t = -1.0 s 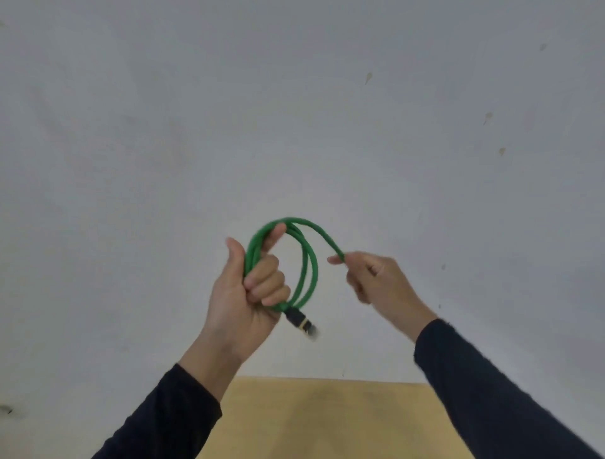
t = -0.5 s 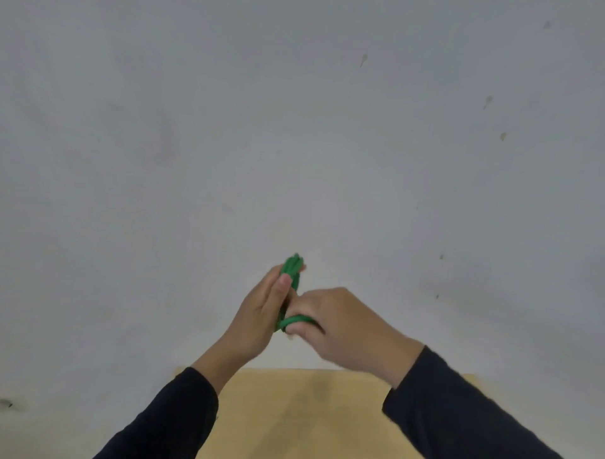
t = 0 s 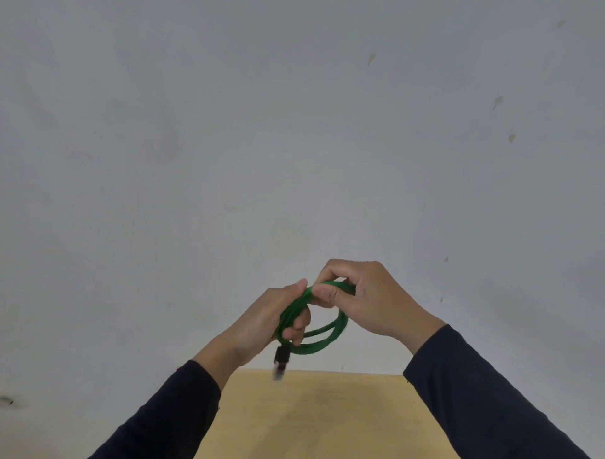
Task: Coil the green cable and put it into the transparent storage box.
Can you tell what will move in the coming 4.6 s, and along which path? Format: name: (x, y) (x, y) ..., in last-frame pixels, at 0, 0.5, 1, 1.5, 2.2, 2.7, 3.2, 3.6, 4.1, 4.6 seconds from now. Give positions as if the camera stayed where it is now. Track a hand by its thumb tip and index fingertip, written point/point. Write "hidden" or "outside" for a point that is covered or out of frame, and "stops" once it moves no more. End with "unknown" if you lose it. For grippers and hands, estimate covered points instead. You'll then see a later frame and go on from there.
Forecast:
green cable: (315, 317) (307, 313) (314, 306) (313, 309) (303, 313) outside outside outside outside outside
left hand: (309, 280)/(317, 323) (285, 276)/(308, 283) (292, 270)/(315, 258) (296, 277)/(313, 260) (277, 288)/(292, 274) (290, 446)/(300, 429) outside outside outside outside
right hand: (312, 287)/(319, 295) (333, 273)/(323, 283) (336, 262)/(326, 265) (334, 267)/(325, 269) (326, 306)/(314, 271) outside/(328, 431) outside outside outside outside

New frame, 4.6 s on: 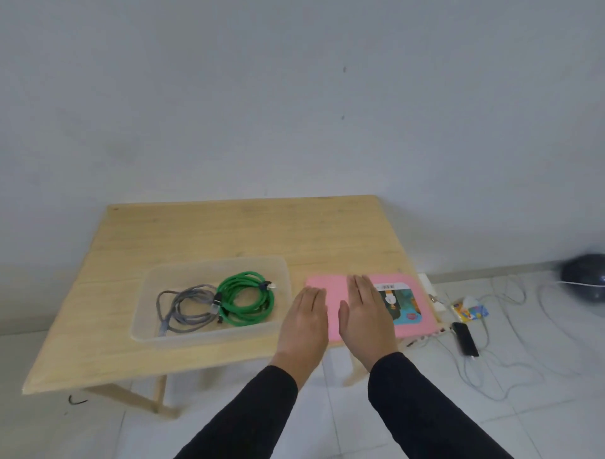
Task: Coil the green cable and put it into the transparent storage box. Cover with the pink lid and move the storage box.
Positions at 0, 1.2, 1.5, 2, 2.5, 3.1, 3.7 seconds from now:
pink lid with picture label: (372, 306) (384, 297) (351, 274) (224, 289) (217, 294) (215, 258) (241, 195)
transparent storage box: (212, 299) (212, 299) (212, 299) (212, 299) (212, 299) (217, 296) (244, 223)
left hand: (319, 327)/(322, 303) (334, 299)/(324, 285) (292, 283)/(284, 264) (152, 304)/(147, 287) (142, 309)/(143, 292) (143, 268)/(146, 250) (189, 198)/(189, 190)
right hand: (345, 302)/(353, 281) (428, 306)/(431, 291) (403, 279)/(404, 266) (281, 286)/(286, 271) (275, 297)/(279, 281) (273, 261)/(275, 243) (283, 198)/(284, 187)

